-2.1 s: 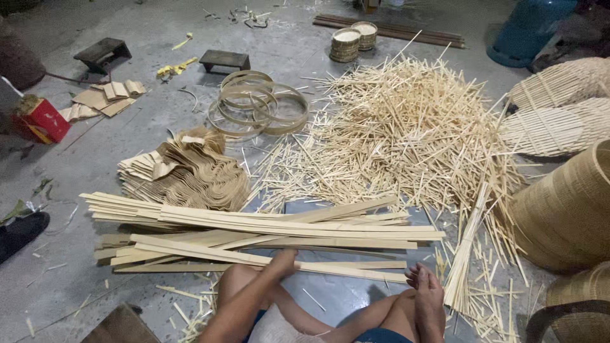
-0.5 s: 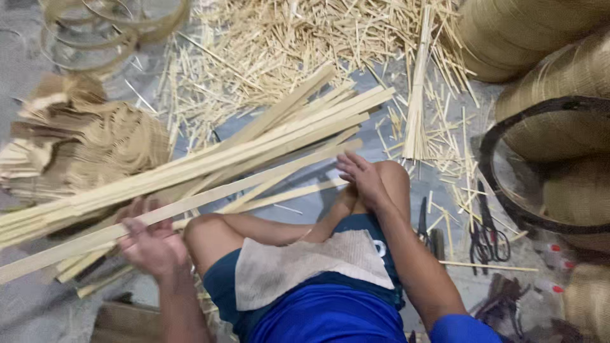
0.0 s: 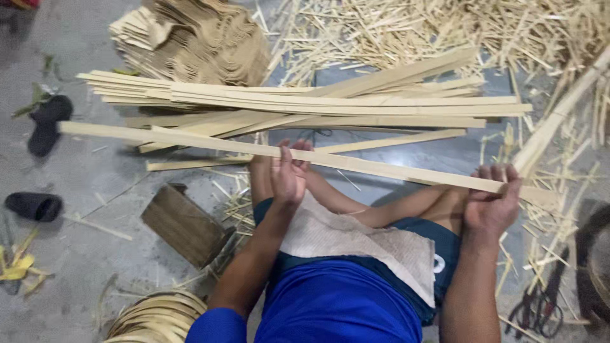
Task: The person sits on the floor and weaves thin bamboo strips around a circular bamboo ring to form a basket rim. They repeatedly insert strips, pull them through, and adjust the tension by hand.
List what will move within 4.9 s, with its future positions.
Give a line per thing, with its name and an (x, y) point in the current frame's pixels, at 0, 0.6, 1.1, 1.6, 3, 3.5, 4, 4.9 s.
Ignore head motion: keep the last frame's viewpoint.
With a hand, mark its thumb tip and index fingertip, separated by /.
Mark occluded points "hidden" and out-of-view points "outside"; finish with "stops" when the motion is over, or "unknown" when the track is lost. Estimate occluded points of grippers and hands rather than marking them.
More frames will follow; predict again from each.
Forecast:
long flat bamboo strip: (310, 157) (291, 146) outside outside outside outside hidden hidden
pale flat bamboo rim strip: (281, 157) (281, 157) (281, 157) (290, 153) (347, 158) (362, 158) (342, 172) (376, 250)
left hand: (283, 144)/(289, 136) (266, 137)/(270, 128) (304, 176)/(309, 172) (344, 145)/(337, 150) (234, 141)/(232, 134) (209, 134)/(226, 114) (158, 122)/(165, 106) (367, 213)/(368, 203)
right hand: (530, 174)/(511, 159) (473, 140)/(473, 133) (285, 188)/(274, 183) (453, 153)/(443, 147) (473, 167)/(477, 149) (557, 170)/(547, 163) (562, 202)/(559, 203) (387, 222)/(383, 197)

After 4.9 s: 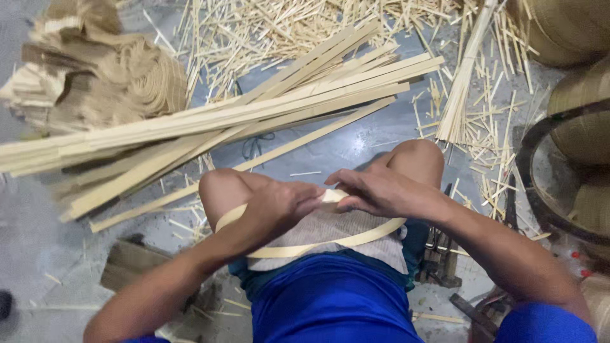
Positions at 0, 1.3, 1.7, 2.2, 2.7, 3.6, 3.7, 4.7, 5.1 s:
pale flat bamboo rim strip: (310, 248) (298, 243) (302, 245) (342, 258) (353, 251) (344, 242) (342, 244) (339, 245) (346, 251)
thin bamboo binding strip: hidden hidden hidden (485, 81) (462, 135) (369, 268) (367, 268) (320, 207) (303, 241)
left hand: (320, 203)/(319, 192) (326, 175)/(324, 165) (329, 175)/(321, 167) (300, 213)/(315, 195) (308, 201)/(318, 187) (320, 205)/(327, 186) (318, 211)/(327, 190) (307, 220)/(322, 203) (309, 229)/(322, 212)
right hand: (341, 205)/(331, 181) (347, 175)/(337, 164) (346, 177)/(336, 166) (458, 119)/(456, 120) (452, 177)/(447, 179) (389, 303)/(386, 293) (381, 292)/(372, 281) (333, 233)/(322, 218) (321, 207)/(320, 197)

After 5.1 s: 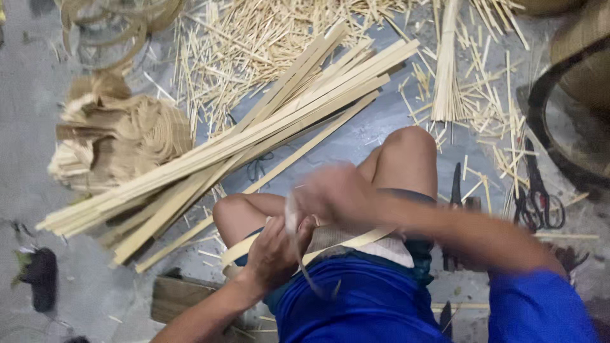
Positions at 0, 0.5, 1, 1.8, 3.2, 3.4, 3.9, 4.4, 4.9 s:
pale flat bamboo rim strip: (324, 251) (291, 255) (315, 248) (294, 248) (293, 245) (290, 247) (291, 258) (264, 181) (237, 108)
thin bamboo binding strip: (297, 248) (299, 225) (286, 162) (291, 201) (295, 250) (296, 254) (241, 185) (243, 171) (247, 188)
left hand: (304, 236)/(311, 216) (299, 211)/(303, 209) (298, 223)/(302, 201) (294, 210)/(298, 193) (289, 212)/(294, 201) (290, 209)/(283, 189) (240, 168)/(248, 166) (224, 174)/(227, 163) (237, 196)/(240, 191)
right hand: (309, 212)/(307, 203) (320, 214)/(301, 208) (295, 184)/(311, 184) (301, 197)/(294, 191) (311, 217)/(297, 208) (310, 239)/(286, 226) (273, 190)/(252, 185) (260, 175)/(254, 176) (260, 193)/(263, 177)

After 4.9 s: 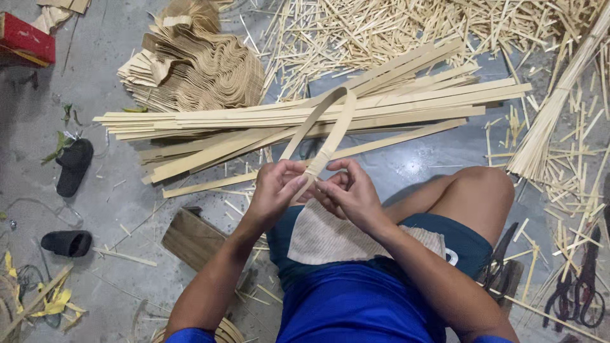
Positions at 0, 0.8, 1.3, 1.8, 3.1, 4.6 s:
pale flat bamboo rim strip: (338, 93) (335, 131) (329, 138) (323, 85) (346, 90) (374, 135)
thin bamboo binding strip: (313, 174) (317, 193) (336, 169) (358, 141) hidden hidden
left hand: (303, 178)/(305, 174) (314, 200)/(312, 197) (322, 200)/(322, 203) (322, 141)/(318, 135) (287, 115)/(282, 123) (299, 127)/(295, 101)
right hand: (323, 184)/(330, 169) (316, 193)/(315, 192) (328, 198)/(335, 189) (372, 154)/(370, 151) (417, 164)/(414, 133) (449, 71)/(450, 37)

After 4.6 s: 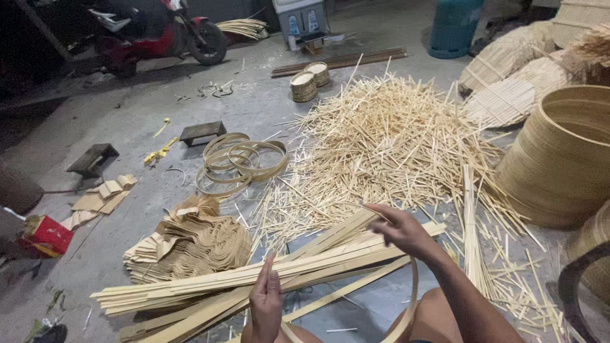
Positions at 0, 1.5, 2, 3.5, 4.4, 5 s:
pale flat bamboo rim strip: (348, 286) (231, 159) stops
yellowish flat bamboo rim strip: (305, 309) (305, 309) (294, 311) (283, 309) (311, 290) (287, 308)
left hand: (280, 273)/(276, 255) (267, 217)/(257, 214) (302, 298)/(303, 294) (250, 320)/(252, 311) (263, 300)/(271, 305) (165, 312)/(183, 296)
right hand: (369, 223)/(364, 205) (412, 248)/(403, 247) (400, 257)/(389, 257) (450, 273)/(445, 261) (429, 263)/(429, 258) unknown

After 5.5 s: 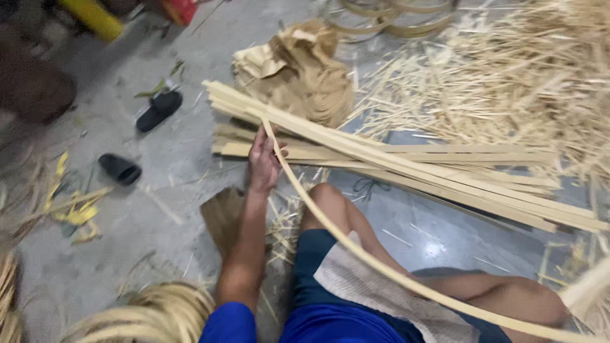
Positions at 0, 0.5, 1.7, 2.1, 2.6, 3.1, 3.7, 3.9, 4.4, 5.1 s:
yellowish flat bamboo rim strip: (381, 267) (377, 342) (381, 334) (379, 332) outside outside outside outside outside outside
thin bamboo binding strip: hidden hidden hidden hidden hidden hidden outside outside outside (419, 304)
left hand: (272, 132)/(268, 116) (415, 244)/(423, 241) (428, 287)/(430, 277) (426, 290)/(432, 277) (415, 304)/(416, 289) (379, 287)/(401, 283) (390, 284)/(410, 277) (401, 289)/(427, 282) (413, 322)/(438, 306) (404, 332)/(430, 321)
right hand: (609, 259)/outside (453, 290)/(440, 265) (458, 310)/(449, 287) (454, 312)/(447, 289) (443, 317)/(438, 299) outside (605, 338)/outside (577, 337)/outside outside (417, 301)/(418, 308)

